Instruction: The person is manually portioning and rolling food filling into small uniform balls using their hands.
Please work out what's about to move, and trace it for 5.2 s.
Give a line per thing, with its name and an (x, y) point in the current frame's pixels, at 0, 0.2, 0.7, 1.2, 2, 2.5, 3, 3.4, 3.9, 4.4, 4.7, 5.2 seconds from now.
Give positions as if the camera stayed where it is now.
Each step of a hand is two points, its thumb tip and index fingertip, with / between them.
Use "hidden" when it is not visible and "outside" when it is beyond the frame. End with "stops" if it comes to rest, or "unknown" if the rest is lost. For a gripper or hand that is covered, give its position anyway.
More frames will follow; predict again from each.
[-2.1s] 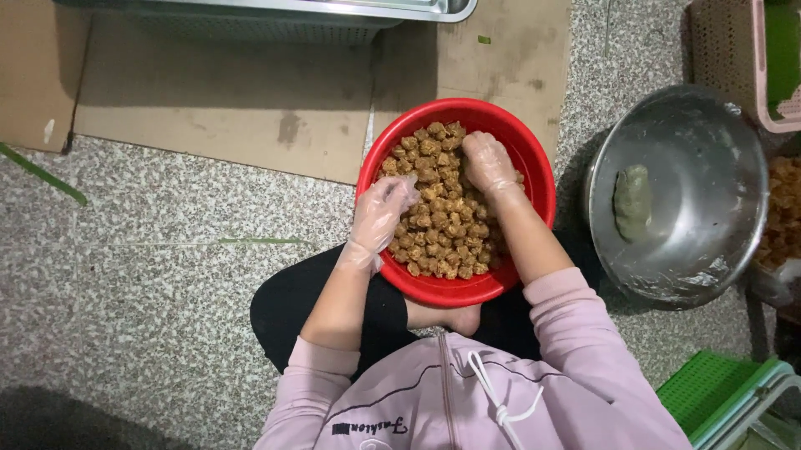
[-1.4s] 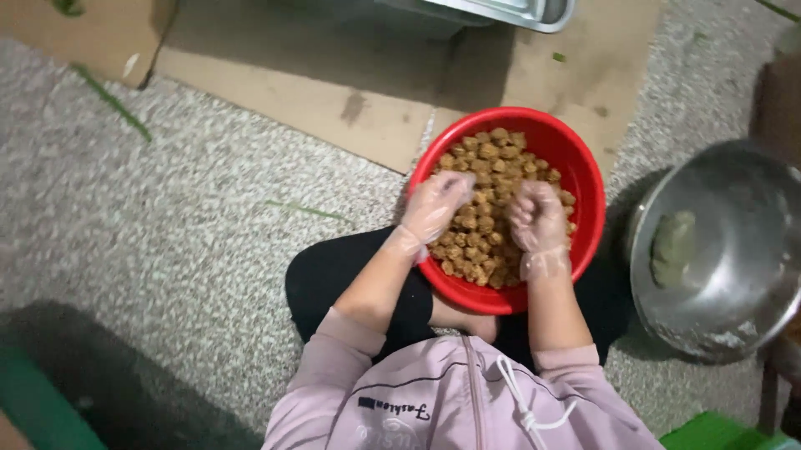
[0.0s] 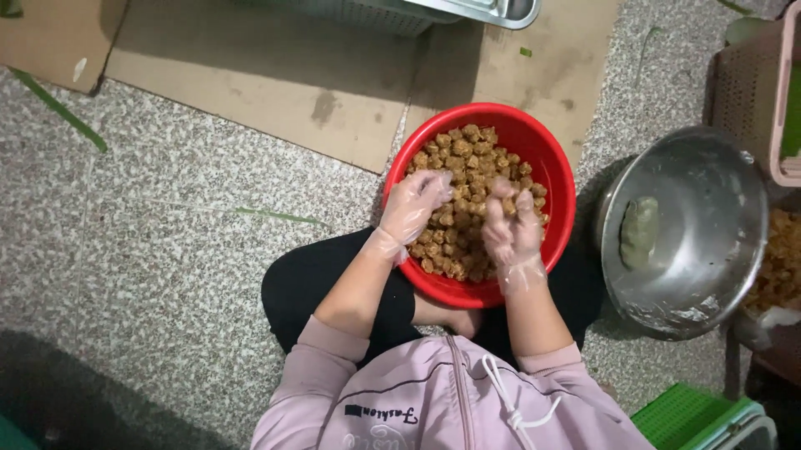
brown filling ball: (509, 206) (504, 221) (514, 228) (520, 213) (515, 208) (512, 218) (543, 226) (508, 173) hidden hidden hidden hidden
brown filling ball: hidden hidden hidden hidden hidden hidden hidden hidden (504, 163) (522, 205) (511, 214) (521, 215)
right hand: (531, 191)/(511, 193) (531, 195)/(503, 230) (536, 199)/(524, 226) (532, 205)/(517, 193) (533, 192)/(516, 196) (540, 193)/(511, 222) (583, 196)/(564, 225) (511, 172)/(504, 155) (503, 175)/(506, 160) (551, 174)/(527, 206) (536, 180)/(523, 216) (556, 189)/(528, 223)

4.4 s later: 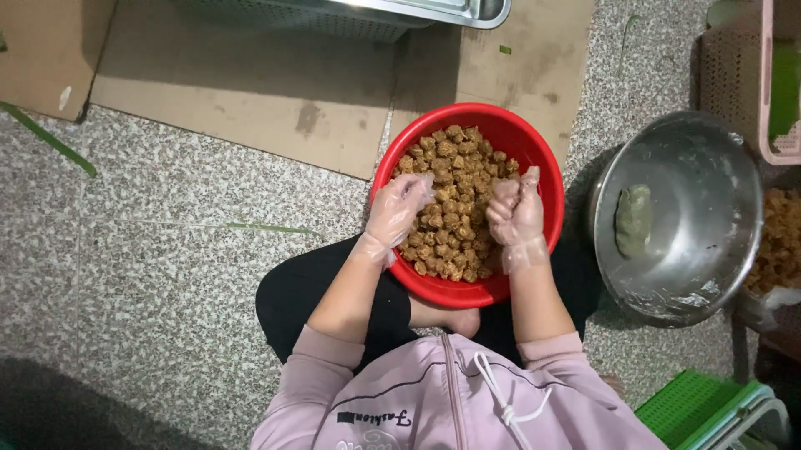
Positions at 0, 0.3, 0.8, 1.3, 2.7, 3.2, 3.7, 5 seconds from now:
brown filling ball: (513, 200) (504, 209) (513, 210) (489, 198) (507, 202) (507, 214) (507, 212) hidden
right hand: (541, 166)/(519, 200) (526, 174)/(515, 211) (546, 182)/(520, 218) (498, 200)/(486, 176) (536, 179)/(518, 195) (534, 182)/(516, 221) (526, 186)/(517, 224) (500, 159)/(492, 147)

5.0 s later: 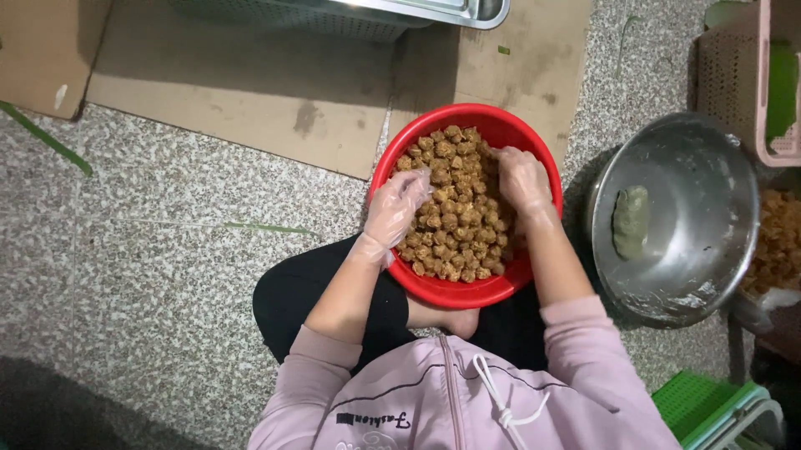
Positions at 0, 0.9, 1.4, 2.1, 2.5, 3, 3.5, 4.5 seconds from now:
brown filling ball: hidden (506, 194) (484, 217) (485, 169) hidden hidden hidden hidden
brown filling ball: hidden hidden hidden hidden (474, 139) (495, 208) (485, 209) (503, 221)
right hand: (498, 162)/(490, 150) (519, 171)/(502, 182) (490, 218)/(467, 202) (482, 168)/(480, 156) (458, 140)/(472, 135) (517, 176)/(501, 217) (494, 211)/(482, 183) (530, 193)/(513, 226)

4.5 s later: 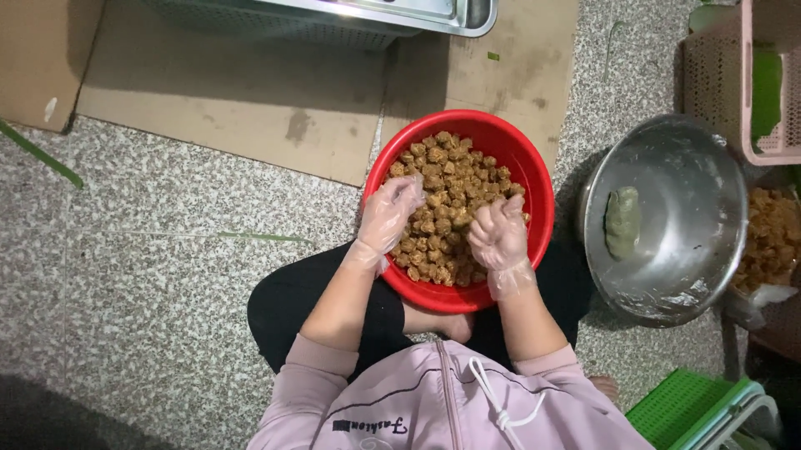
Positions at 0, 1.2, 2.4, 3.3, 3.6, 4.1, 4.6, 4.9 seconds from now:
brown filling ball: hidden hidden (487, 183) (515, 218) (513, 219) (497, 232) (490, 235) (476, 228)
right hand: (523, 196)/(507, 229) (455, 162)/(457, 140) (496, 187)/(478, 156) (542, 196)/(520, 219) (529, 213)/(507, 205) (518, 202)/(502, 238) (510, 205)/(499, 241) (486, 214)/(474, 217)

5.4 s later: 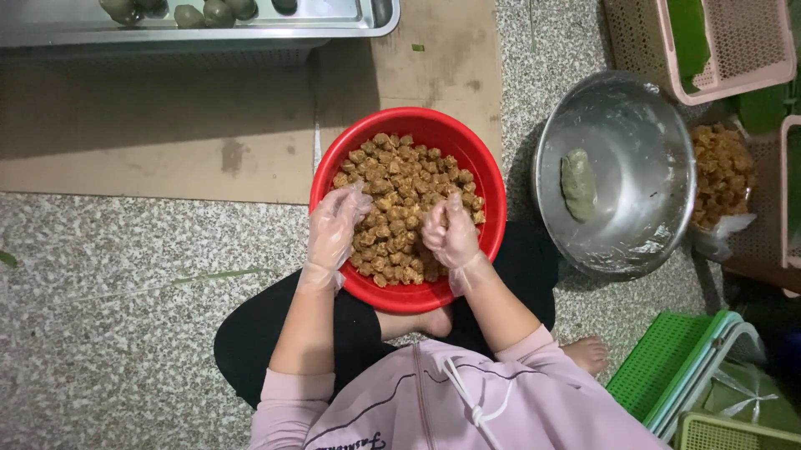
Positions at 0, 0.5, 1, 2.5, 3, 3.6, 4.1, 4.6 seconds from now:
brown filling ball: (444, 220) (435, 219) (451, 220) (436, 161) (440, 220) hidden hidden hidden
right hand: (460, 192)/(441, 224) (438, 209)/(422, 192) (463, 183)/(456, 223) (447, 155)/(427, 134) (443, 228)/(446, 219) (395, 198)/(380, 159) (398, 190)/(388, 164) (436, 176)/(428, 132)

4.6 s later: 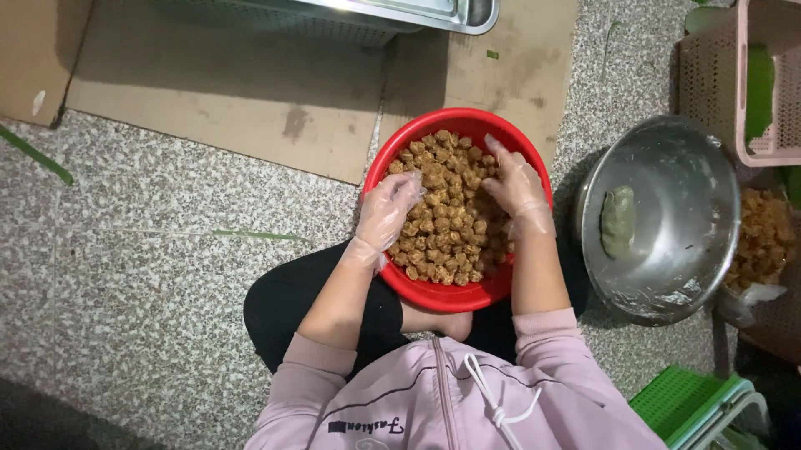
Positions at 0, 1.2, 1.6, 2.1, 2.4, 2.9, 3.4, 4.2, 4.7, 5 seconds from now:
brown filling ball: hidden (516, 197) (502, 219) (513, 217) (509, 220) (507, 228) (505, 221) (526, 230) (454, 151) hidden
right hand: (486, 184)/(488, 140) (537, 178)/(518, 185) (522, 185)/(513, 222) (540, 191)/(511, 222) (541, 195)/(514, 225) (537, 198)/(512, 234) (517, 210)/(504, 205) (555, 195)/(537, 231) (440, 156)/(451, 140) (429, 145)/(440, 134)

